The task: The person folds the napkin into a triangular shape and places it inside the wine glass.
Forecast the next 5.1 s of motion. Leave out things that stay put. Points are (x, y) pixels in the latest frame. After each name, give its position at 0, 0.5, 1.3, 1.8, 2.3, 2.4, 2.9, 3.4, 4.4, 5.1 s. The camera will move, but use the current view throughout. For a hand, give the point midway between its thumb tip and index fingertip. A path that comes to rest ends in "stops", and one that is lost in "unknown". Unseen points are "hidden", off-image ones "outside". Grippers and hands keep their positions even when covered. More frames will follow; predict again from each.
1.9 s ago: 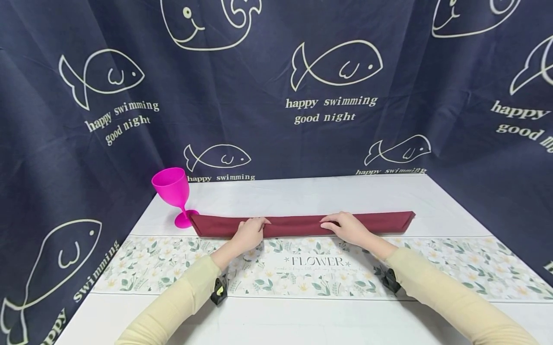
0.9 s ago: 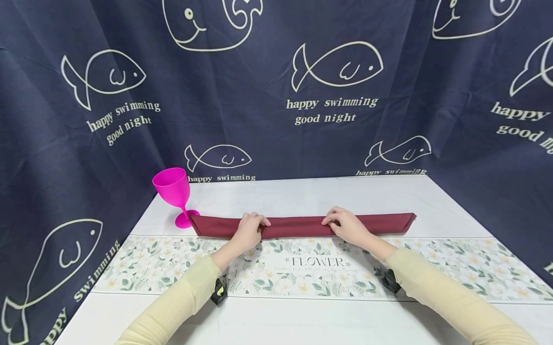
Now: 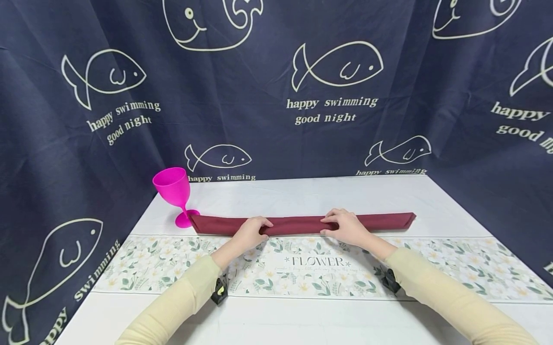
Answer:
right hand: (326, 227) (327, 229) (327, 226) (329, 227) (329, 229) (329, 229) (330, 230) (330, 229) (328, 228) (313, 228)

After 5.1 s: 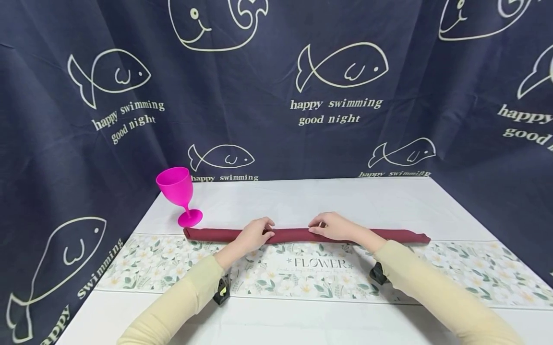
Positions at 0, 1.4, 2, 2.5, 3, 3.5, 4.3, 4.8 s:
dark red cloth napkin: (301, 235) (298, 238) (298, 241) (297, 232) (297, 214) (300, 188) (300, 154) (304, 136)
left hand: (279, 231) (276, 235) (275, 237) (275, 226) (271, 207) (279, 199) (285, 185) (288, 183)
right hand: (315, 230) (310, 237) (314, 242) (312, 236) (312, 219) (311, 191) (313, 155) (318, 137)

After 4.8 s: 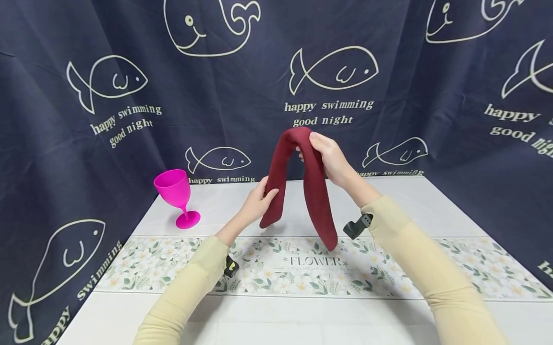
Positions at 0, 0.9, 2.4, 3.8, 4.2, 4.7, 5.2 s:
dark red cloth napkin: (296, 137) (304, 165) (299, 175) (303, 168) stops
left hand: (283, 183) (298, 188) (304, 190) (307, 186) (310, 190) (308, 190) (301, 179)
right hand: (310, 138) (305, 132) (308, 134) (311, 123) (311, 122) stops

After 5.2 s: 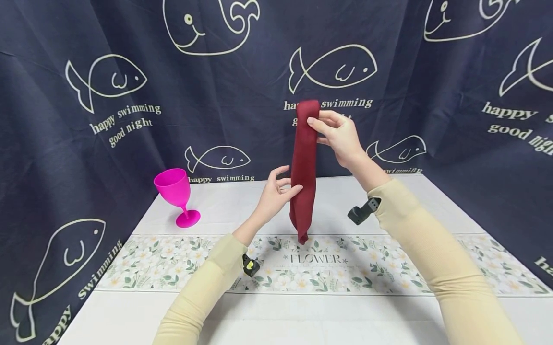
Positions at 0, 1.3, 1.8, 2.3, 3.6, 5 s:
dark red cloth napkin: (304, 167) (302, 173) (299, 170) (299, 173) (313, 174) (334, 171)
left hand: (300, 177) (302, 185) (299, 183) (300, 186) (240, 182) (166, 189)
right hand: (314, 118) (308, 152) (302, 167) (302, 169) (317, 166) (338, 164)

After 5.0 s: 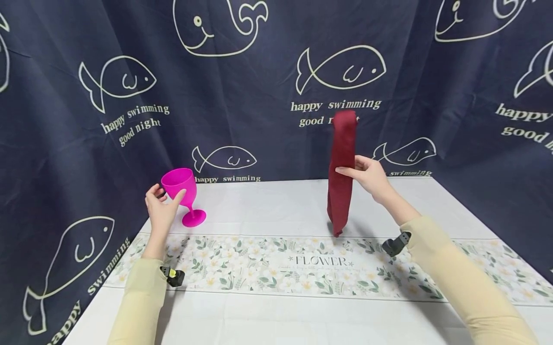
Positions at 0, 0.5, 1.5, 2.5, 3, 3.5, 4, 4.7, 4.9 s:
dark red cloth napkin: (341, 172) (345, 172) (347, 173) (350, 172) (350, 172) (353, 173) (356, 172) (355, 170) (354, 166)
magenta plastic wine glass: (182, 194) (182, 193) (201, 193) (251, 194) (272, 194) (287, 195) (297, 197) stops
left hand: (174, 188) (179, 187) (200, 185) (253, 186) (274, 186) (290, 186) (300, 188) stops
right hand: (345, 165) (348, 165) (350, 164) (354, 163) (354, 165) (356, 165) (360, 165) (354, 160) (351, 156)

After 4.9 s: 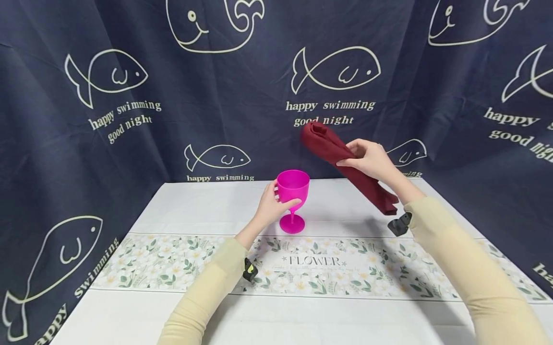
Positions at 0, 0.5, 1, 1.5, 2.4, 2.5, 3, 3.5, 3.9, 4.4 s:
dark red cloth napkin: (349, 167) (341, 153) (330, 152) (325, 154) (318, 168) (316, 168) (314, 172) stops
left hand: (296, 189) (296, 189) (296, 189) (296, 188) (297, 189) (297, 188) (297, 189) (294, 185) (295, 173) (305, 164)
right hand: (346, 157) (338, 152) (330, 149) (321, 153) (315, 164) (314, 165) (314, 170) (316, 170) (329, 170) (333, 181)

